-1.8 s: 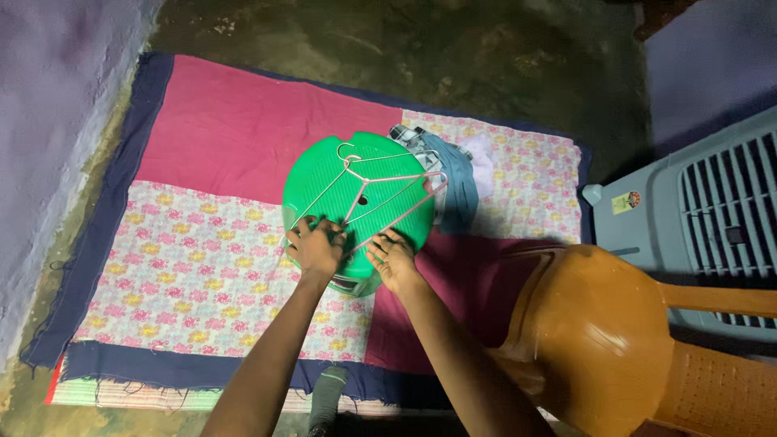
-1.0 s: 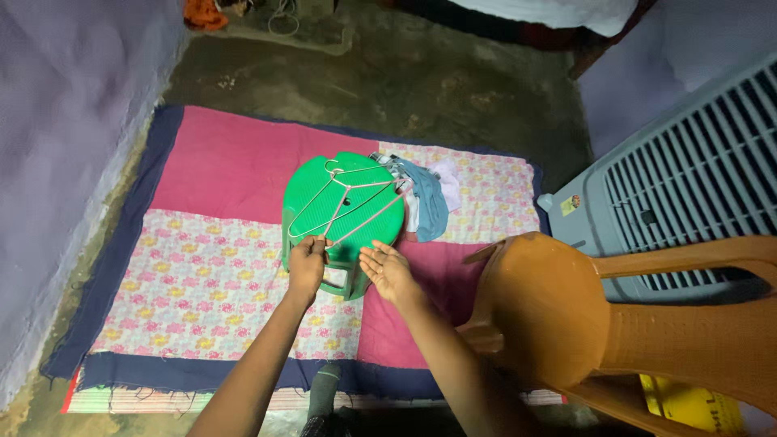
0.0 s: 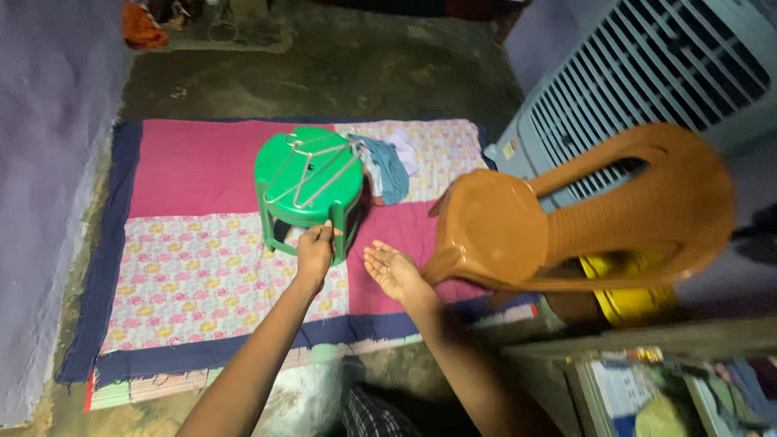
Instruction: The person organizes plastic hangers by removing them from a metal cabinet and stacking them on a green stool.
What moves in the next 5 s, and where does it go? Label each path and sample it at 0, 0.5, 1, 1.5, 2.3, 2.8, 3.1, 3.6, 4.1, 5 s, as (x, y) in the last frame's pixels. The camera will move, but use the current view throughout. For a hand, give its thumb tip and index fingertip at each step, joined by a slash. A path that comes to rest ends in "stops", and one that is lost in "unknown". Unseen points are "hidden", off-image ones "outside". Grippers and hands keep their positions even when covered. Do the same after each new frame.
left hand: (329, 223)/(339, 235) (370, 267)/(377, 283) (439, 315)/(442, 331) (567, 391)/(563, 409) outside outside outside outside outside unknown
right hand: (380, 250)/(375, 243) (414, 306)/(409, 296) (476, 358)/(472, 346) outside/(571, 426) outside outside outside outside outside unknown

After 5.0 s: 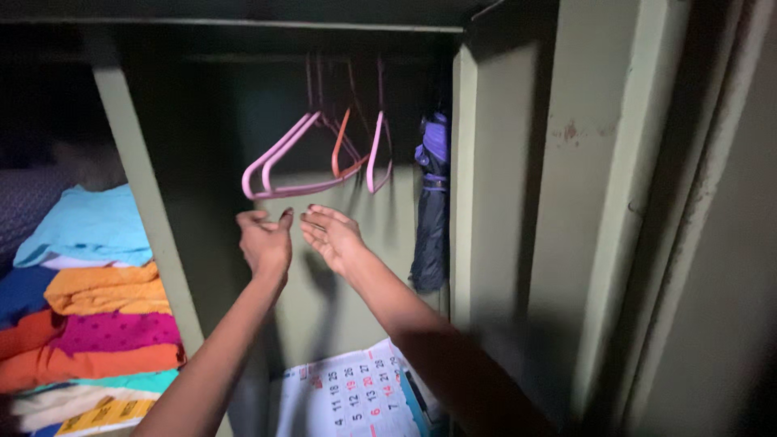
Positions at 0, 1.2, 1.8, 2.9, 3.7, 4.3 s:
pink plastic hanger: (295, 158) (255, 143) (223, 152) (230, 333) outside outside
left hand: (290, 214)/(262, 216) (241, 156)/(251, 174) (203, 180)/(208, 190) outside/(69, 433) outside unknown
right hand: (312, 217)/(312, 210) (277, 163)/(277, 167) (246, 182)/(239, 184) (308, 344)/(310, 338) outside outside

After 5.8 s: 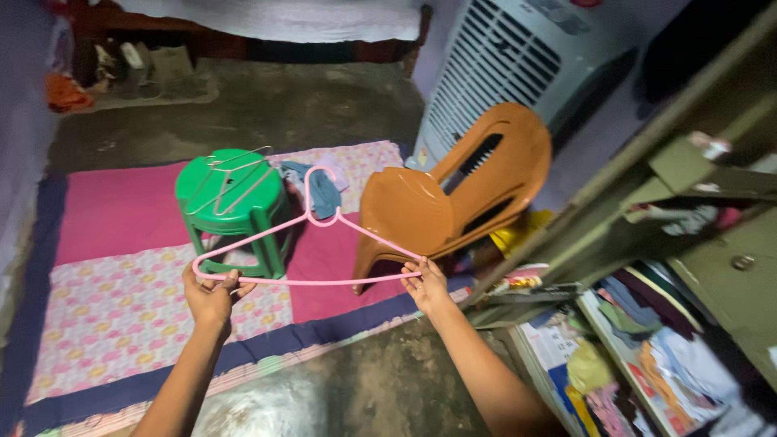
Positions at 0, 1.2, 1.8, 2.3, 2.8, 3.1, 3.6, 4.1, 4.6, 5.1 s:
pink plastic hanger: (318, 249) (261, 180) (240, 163) (234, 167) (228, 173) (231, 179) (226, 174) stops
left hand: (234, 276)/(199, 259) (204, 211)/(173, 208) (195, 195)/(169, 197) (205, 202)/(179, 206) (207, 206)/(181, 213) (208, 211)/(190, 226) (223, 214)/(222, 214) (236, 216)/(235, 215) (240, 208)/(238, 205) (254, 212)/(253, 209)
right hand: (424, 259)/(419, 258) (328, 190)/(328, 188) (296, 174)/(299, 169) (260, 185)/(260, 178) (254, 192)/(256, 183) (250, 201)/(250, 194) (258, 211)/(256, 210) (270, 213)/(267, 212) (278, 211)/(273, 210) (293, 228)/(287, 225)

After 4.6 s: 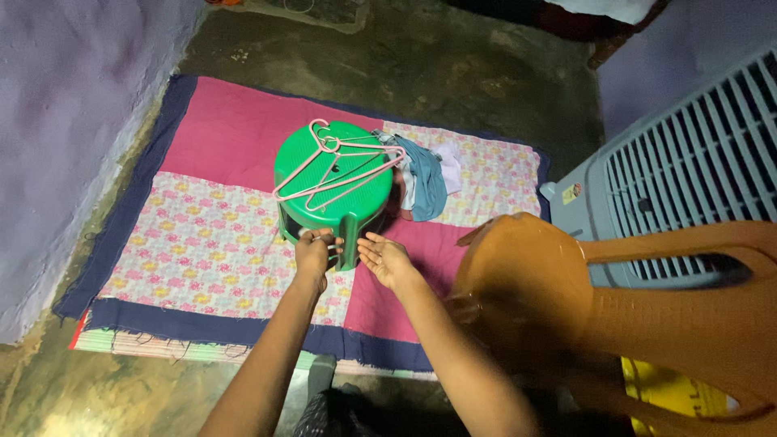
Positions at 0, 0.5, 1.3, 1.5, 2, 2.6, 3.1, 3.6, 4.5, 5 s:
left hand: (329, 237)/(329, 230) (341, 260)/(342, 254) (435, 381)/(440, 375) (478, 414)/(483, 412) outside outside outside outside unknown
right hand: (372, 243)/(367, 234) (381, 284)/(375, 271) (462, 424)/(462, 401) outside outside outside outside outside unknown

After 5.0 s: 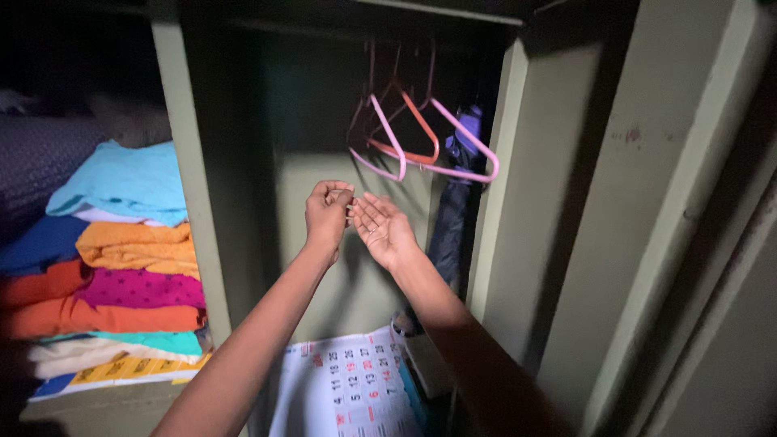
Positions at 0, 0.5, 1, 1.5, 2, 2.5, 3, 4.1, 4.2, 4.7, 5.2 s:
pink plastic hanger: (376, 137) (376, 137) (368, 104) (376, 149) (349, 243) (321, 349) (273, 424) outside outside outside hidden
left hand: (350, 190)/(348, 188) (355, 146)/(356, 153) (352, 105)/(369, 130) (325, 156)/(342, 189) (254, 246)/(296, 269) (223, 309)/(266, 328) outside/(169, 431) unknown
right hand: (383, 198)/(366, 196) (376, 165)/(363, 168) (364, 137)/(357, 136) (342, 181)/(333, 180) (315, 269)/(313, 264) (299, 324)/(289, 322) (304, 428)/(297, 401) outside outside outside unknown

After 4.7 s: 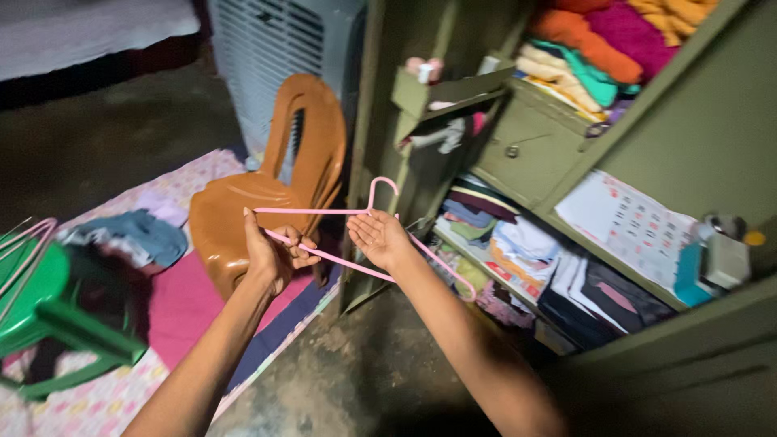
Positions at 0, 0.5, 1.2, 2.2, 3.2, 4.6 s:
pink plastic hanger: (370, 243) (255, 291) (135, 329) (32, 278) (0, 292) outside
left hand: (242, 212)/(290, 243) (112, 264)/(169, 294) outside outside outside outside
right hand: (372, 210)/(360, 214) (294, 244)/(283, 246) (233, 299)/(233, 299) (116, 232)/(111, 229) (92, 248)/(89, 238) (58, 241)/(52, 234)

